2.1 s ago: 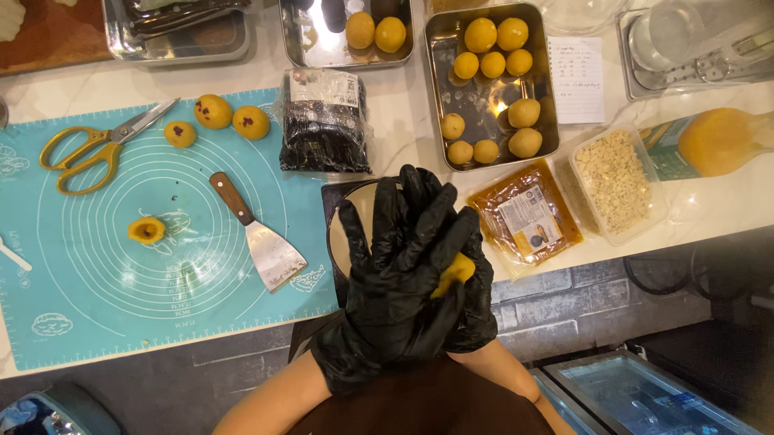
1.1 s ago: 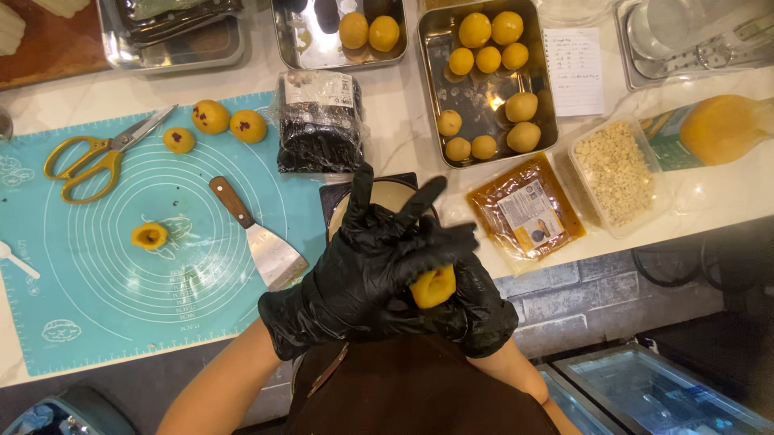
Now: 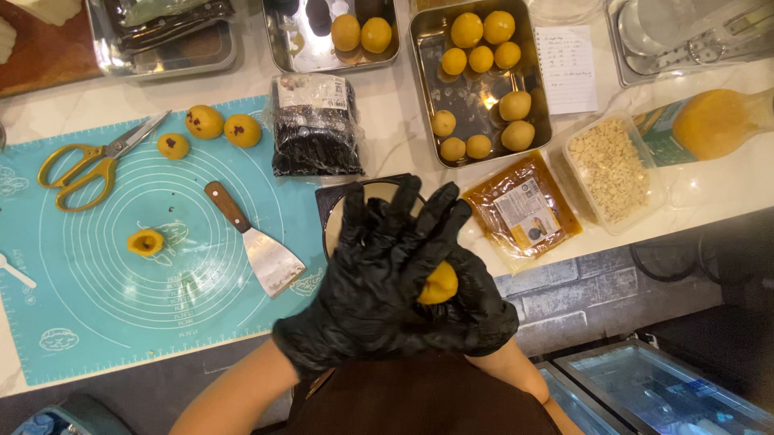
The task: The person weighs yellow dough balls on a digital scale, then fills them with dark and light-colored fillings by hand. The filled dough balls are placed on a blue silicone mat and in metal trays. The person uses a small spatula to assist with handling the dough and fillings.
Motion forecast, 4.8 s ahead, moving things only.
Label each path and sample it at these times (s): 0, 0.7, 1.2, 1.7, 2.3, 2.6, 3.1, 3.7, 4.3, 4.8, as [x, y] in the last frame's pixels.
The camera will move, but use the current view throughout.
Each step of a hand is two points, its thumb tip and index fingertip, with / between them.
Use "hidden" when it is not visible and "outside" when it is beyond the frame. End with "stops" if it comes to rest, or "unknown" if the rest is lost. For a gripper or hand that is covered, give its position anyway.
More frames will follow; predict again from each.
yellow dough ball: [438, 283] [423, 274] [412, 267] [415, 272] [396, 262] [402, 257] [411, 250] [416, 246] hidden hidden
left hand: [463, 318]/[462, 213] [460, 265]/[459, 194] [412, 241]/[433, 185] [424, 234]/[447, 198] [380, 230]/[418, 186] [395, 247]/[427, 208] [431, 248]/[426, 174] [440, 314]/[469, 277] [452, 259]/[465, 199] [450, 260]/[465, 201]
right hand: [418, 301]/[424, 240] [455, 250]/[430, 209] [478, 227]/[436, 182] [463, 220]/[430, 180] [428, 235]/[437, 189] [413, 250]/[409, 212] [390, 267]/[412, 207] [460, 189]/[393, 173] [434, 243]/[429, 194] [453, 230]/[423, 187]

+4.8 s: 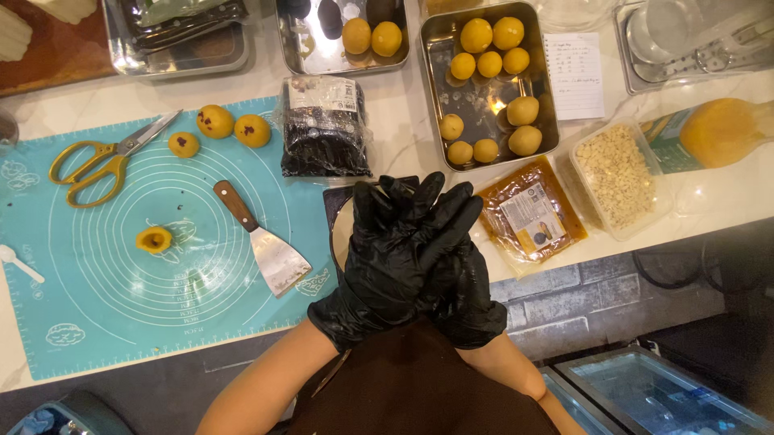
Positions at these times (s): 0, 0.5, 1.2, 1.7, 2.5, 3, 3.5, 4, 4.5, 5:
yellow dough ball: hidden hidden [386, 233] [385, 246] [385, 246] [395, 244] [407, 237] [392, 267] [321, 280] [239, 295]
left hand: [457, 257]/[474, 198] [465, 297]/[487, 243] [408, 236]/[398, 200] [346, 233]/[336, 200] [294, 220]/[338, 204] [392, 261]/[395, 222] [393, 213]/[438, 229] [406, 271]/[413, 227] [297, 276]/[280, 218] [184, 301]/[166, 252]
right hand: [461, 228]/[430, 185] [488, 191]/[415, 156] [450, 183]/[421, 160] [534, 215]/[501, 183] [537, 270]/[512, 230] [525, 304]/[501, 264] [509, 264]/[482, 230] [409, 230]/[383, 206] [268, 264]/[249, 232] [145, 287]/[129, 243]

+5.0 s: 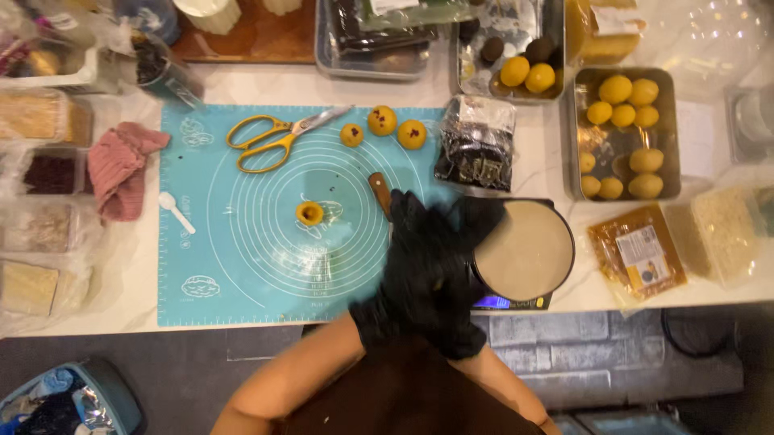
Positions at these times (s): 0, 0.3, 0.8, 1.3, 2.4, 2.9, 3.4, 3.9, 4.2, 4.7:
yellow dough ball: [476, 273] [437, 271] hidden hidden [435, 252] [423, 253] [378, 235] [413, 233] [419, 228] [420, 239]
left hand: [466, 265]/[485, 220] [466, 287]/[486, 225] [463, 271]/[485, 231] [463, 263]/[474, 219] [457, 257]/[463, 192] [429, 226]/[449, 186] [379, 208]/[399, 176] [406, 197]/[424, 164] [395, 205]/[413, 165] [430, 249]/[445, 224]
right hand: [451, 246]/[417, 207] [472, 236]/[434, 195] [469, 213]/[429, 178] [452, 209]/[417, 181] [458, 209]/[426, 178] [454, 205]/[417, 189] [461, 199]/[411, 183] [431, 213]/[409, 198] [429, 207]/[404, 199] [408, 239]/[405, 217]

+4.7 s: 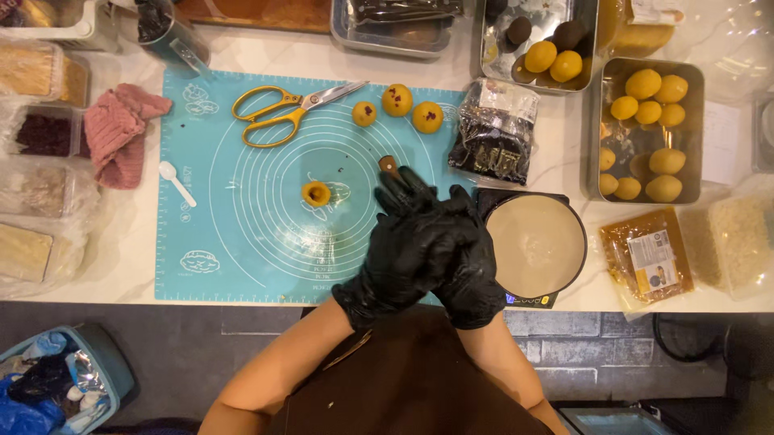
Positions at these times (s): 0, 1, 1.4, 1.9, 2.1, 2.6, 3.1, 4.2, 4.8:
yellow dough ball: [436, 229] [438, 255] [407, 246] [377, 236] [367, 233] [350, 209] [359, 208] [327, 200] [320, 202]
left hand: [453, 244]/[470, 219] [447, 247]/[457, 195] [466, 297]/[486, 254] [377, 250]/[382, 197] [158, 172]/[147, 160] [83, 137]/[77, 136] [78, 138]/[64, 139] [297, 214]/[304, 182] [316, 221]/[319, 190]
right hand: [426, 230]/[423, 207] [415, 239]/[413, 190] [423, 241]/[409, 196] [382, 208]/[358, 194] [365, 199]/[345, 197] [349, 181]/[325, 183] [358, 180]/[338, 178] [340, 164]/[309, 154] [347, 161]/[303, 158]

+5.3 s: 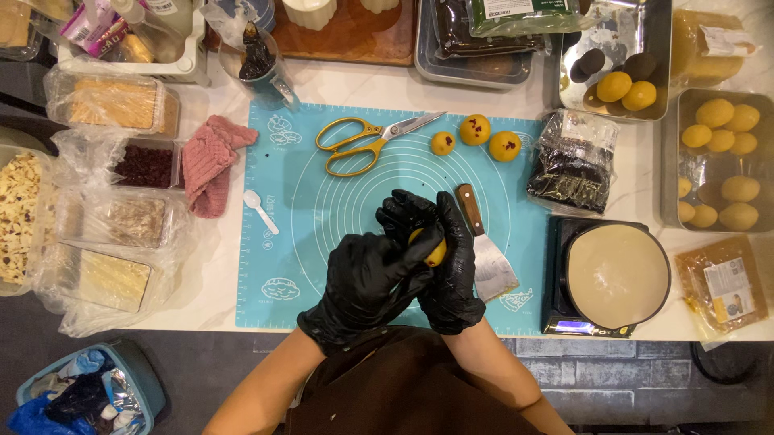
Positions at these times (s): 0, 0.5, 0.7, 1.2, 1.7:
left hand: [425, 270]/[433, 233] [435, 256]/[438, 219] [445, 249]/[452, 202] [465, 270]/[471, 206] [433, 256]/[443, 202]
right hand: [446, 202]/[399, 196] [441, 209]/[401, 194] [447, 225]/[429, 192] [444, 240]/[419, 205] [442, 226]/[415, 187]

